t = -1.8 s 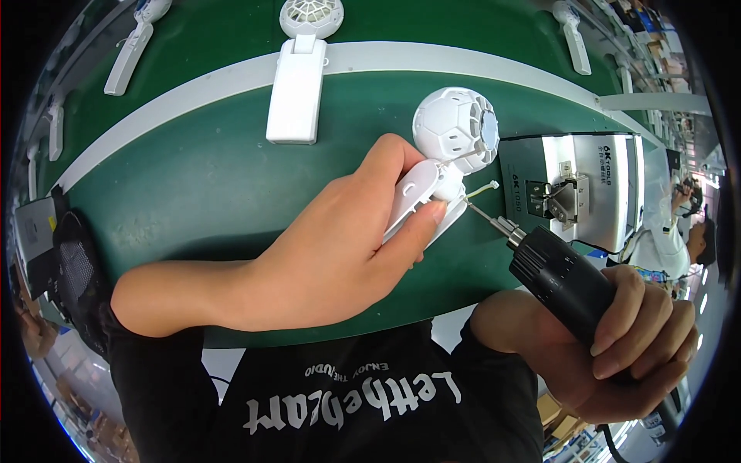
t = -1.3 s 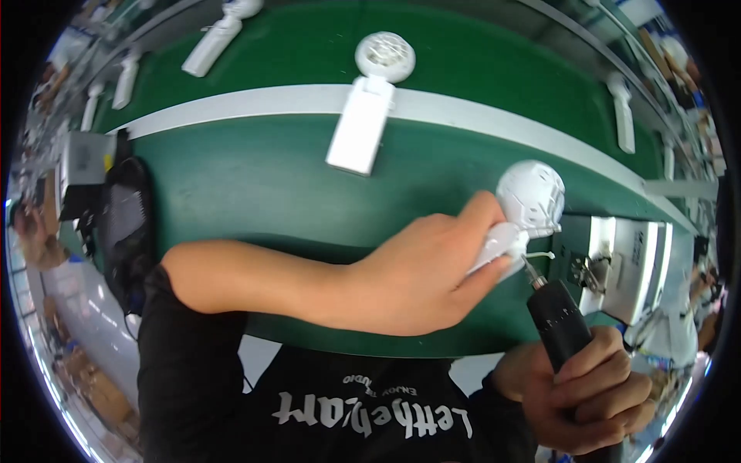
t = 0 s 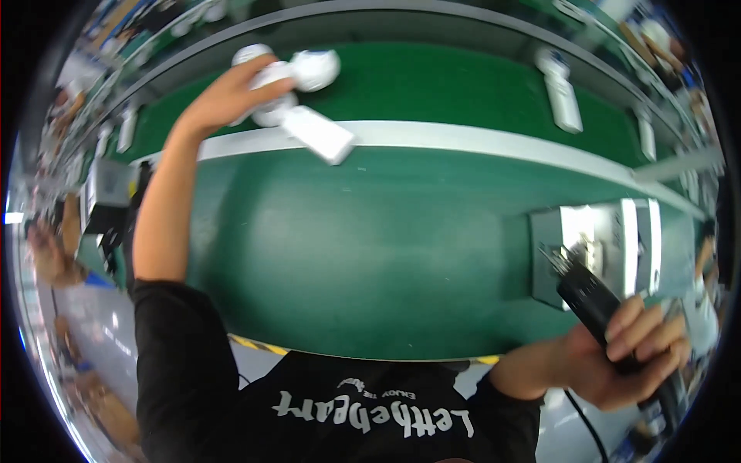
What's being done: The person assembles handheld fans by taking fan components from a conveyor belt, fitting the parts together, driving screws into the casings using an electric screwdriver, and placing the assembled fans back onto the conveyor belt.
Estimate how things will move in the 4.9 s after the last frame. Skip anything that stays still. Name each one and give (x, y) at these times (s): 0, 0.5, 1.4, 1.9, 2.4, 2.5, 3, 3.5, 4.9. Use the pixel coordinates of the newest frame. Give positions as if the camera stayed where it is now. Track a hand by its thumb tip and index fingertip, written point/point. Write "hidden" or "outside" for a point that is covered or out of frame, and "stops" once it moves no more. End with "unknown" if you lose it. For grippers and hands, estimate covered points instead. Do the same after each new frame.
black electric screwdriver: (604, 318) (645, 324) (549, 271) (656, 384) (639, 307) (635, 298) (601, 326) (515, 262) (575, 292)
white handheld fan: (303, 125) (365, 300) stops
white handheld fan: (250, 79) (393, 139) (467, 220) (450, 218) (458, 208) (459, 214) (463, 214) (465, 216) (460, 210)
left hand: (288, 86)/(282, 70) (373, 122)/(379, 125) (471, 227)/(461, 216) (456, 216)/(453, 213) (464, 212)/(465, 217) (464, 219)/(465, 221) (463, 218)/(467, 219) (467, 227)/(465, 222) (461, 226)/(464, 217)
right hand: (668, 366)/(656, 359) (700, 340)/(690, 326) (627, 349)/(614, 348) unknown

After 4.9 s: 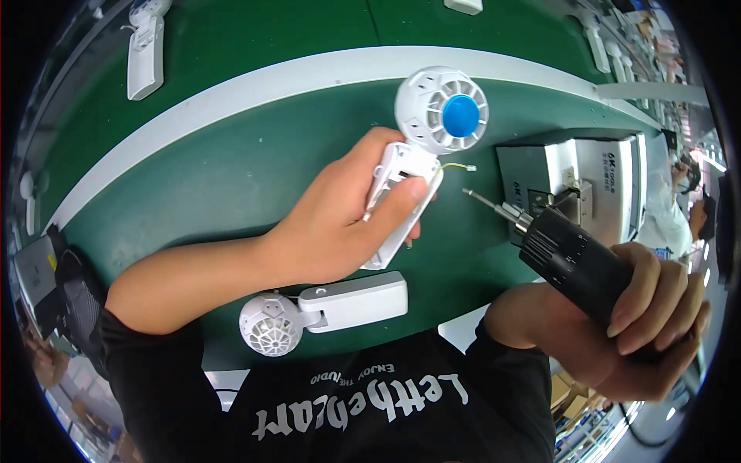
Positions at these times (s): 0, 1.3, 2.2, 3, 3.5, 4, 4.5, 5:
black electric screwdriver: (591, 275) (599, 286) (640, 259) (548, 279) (525, 286) (641, 285) (580, 285) (543, 270)
white handheld fan: (415, 164) (151, 11) (43, 146) stops
white handheld fan: (146, 49) (146, 49) (407, 152) (443, 187) (447, 200) (419, 188) (432, 177) (437, 172)
left hand: (422, 189)/(420, 169) (180, 28)/(146, 20) (416, 137)/(402, 132) (446, 214)/(434, 196) (437, 229)/(435, 206) (421, 211)/(417, 188) (438, 201)/(428, 181) (448, 196)/(435, 179)
right hand: (688, 361)/(686, 336) (666, 374)/(675, 346) (705, 272)/(692, 263) (639, 405)/(636, 378) (609, 401)/(592, 373) (710, 302)/(689, 313) (671, 396)/(664, 370) (629, 372)/(609, 350)

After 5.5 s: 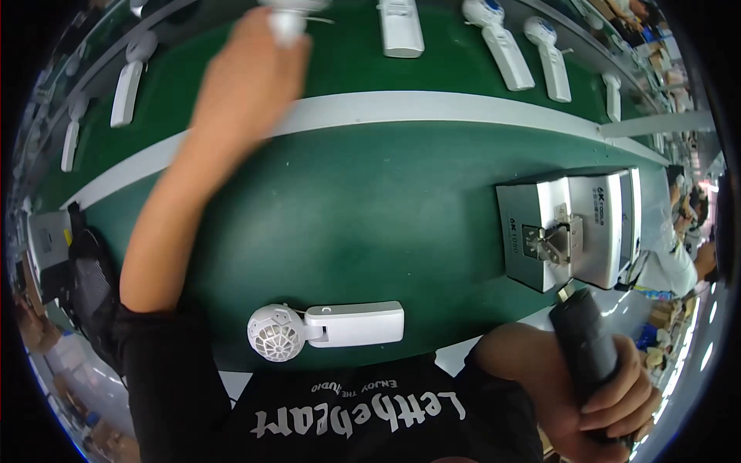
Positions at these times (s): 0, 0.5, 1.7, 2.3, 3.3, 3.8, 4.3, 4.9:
black electric screwdriver: (588, 347) (631, 304) (524, 289) (492, 290) (544, 285) (504, 297) (585, 311) (633, 300)
white handheld fan: (287, 23) (78, 144) (78, 144) (78, 144) (78, 144) (78, 144) (78, 144) hidden
white handheld fan: (401, 25) (341, 20) (449, 198) (440, 202) (440, 193) (458, 204) (94, 86) (47, 185)
white handheld fan: (500, 44) (500, 44) (500, 44) (500, 44) (500, 44) (500, 44) (500, 44) (304, 61)
left hand: (300, 37)/(276, 30) outside (441, 218)/(431, 210) (439, 228)/(429, 207) (438, 216)/(435, 202) (441, 228)/(438, 203) (121, 88)/(109, 93) (292, 45)/(290, 67)
right hand: (621, 451)/(615, 432) (690, 336)/(674, 333) (618, 402)/(598, 388) (553, 398)/(550, 377) (644, 358)/(611, 361) (586, 366)/(571, 361) (642, 406)/(637, 388) (693, 328)/(677, 328)

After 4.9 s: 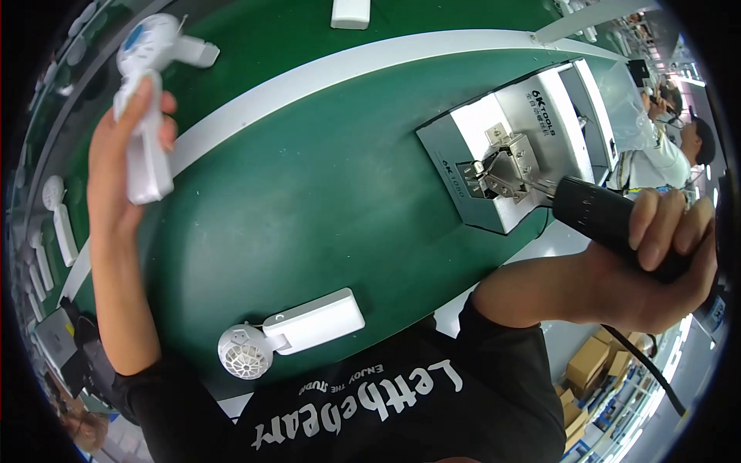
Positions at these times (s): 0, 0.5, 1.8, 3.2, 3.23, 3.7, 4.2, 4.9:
black electric screwdriver: (625, 226) (570, 236) (511, 319) (401, 302) (403, 306) (477, 307) (599, 236) (575, 215)
white handheld fan: (145, 106) (319, 182) (327, 165) (370, 178) (372, 181) (107, 96) (49, 242) (49, 242)
white handheld fan: (195, 51) (195, 51) (195, 51) (195, 51) (195, 51) (195, 51) (40, 194) (331, 205)
left hand: (153, 87)/(167, 103) (320, 186)/(333, 176) (334, 193)/(328, 172) (353, 224)/(345, 188) (349, 223)/(341, 188) (193, 66)/(160, 69) (30, 186)/(37, 180) (323, 217)/(324, 173)
right hand: (714, 253)/(692, 254) (711, 234)/(692, 246) outside/(596, 427) (488, 384)/(496, 339) (493, 395)/(497, 350) (613, 442)/(625, 401) (698, 307)/(678, 293) (695, 191)/(677, 201)

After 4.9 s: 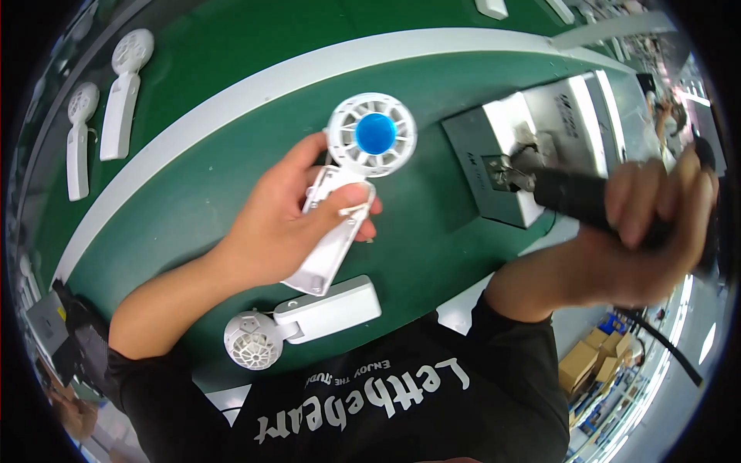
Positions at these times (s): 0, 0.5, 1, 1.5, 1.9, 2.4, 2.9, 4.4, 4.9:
black electric screwdriver: (602, 206) (467, 252) (407, 283) (628, 234) (590, 276) (464, 272) (470, 360) (612, 198) (642, 223)
white handheld fan: (301, 321) (301, 321) (301, 321) (301, 321) (301, 321) (301, 321) (301, 321) (368, 216) (338, 188)
white handheld fan: (347, 191) (349, 180) (366, 190) (339, 186) (337, 191) (330, 183) (156, 120) (77, 125) (77, 125)
left hand: (366, 191)/(362, 151) (369, 191)/(352, 134) (375, 217)/(364, 146) (366, 194)/(365, 164) (366, 202)/(367, 172) (366, 201)/(364, 170) (259, 121)/(249, 72) (362, 266)/(366, 229) (366, 185)/(364, 176)
right hand: (697, 192)/(683, 200) (645, 384)/(600, 362) (518, 423)/(504, 365) (716, 249)/(691, 253) unknown

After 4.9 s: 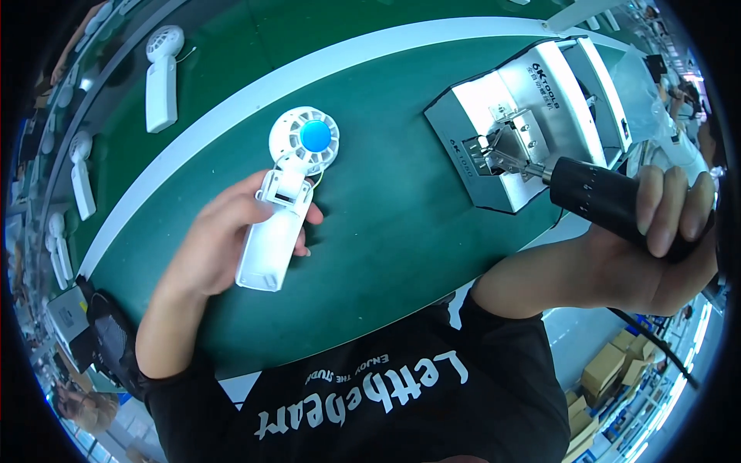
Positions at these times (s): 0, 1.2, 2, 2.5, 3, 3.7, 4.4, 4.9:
black electric screwdriver: (619, 206) (379, 258) (513, 281) (522, 230) (389, 246) (485, 279) (597, 207) (516, 231)
white handheld fan: (286, 197) (357, 204) (336, 201) (340, 201) (361, 194) (161, 102) (261, 29) (261, 29)
white handheld fan: hidden (340, 4) (340, 4) (340, 4) (340, 4) (340, 4) (149, 104) (368, 202)
left hand: (286, 193)/(303, 184) (326, 226)/(333, 222) (318, 224)/(325, 204) (317, 223)/(328, 206) (320, 220)/(330, 206) (167, 124)/(160, 127) (158, 82)/(166, 90) (334, 211)/(344, 211)

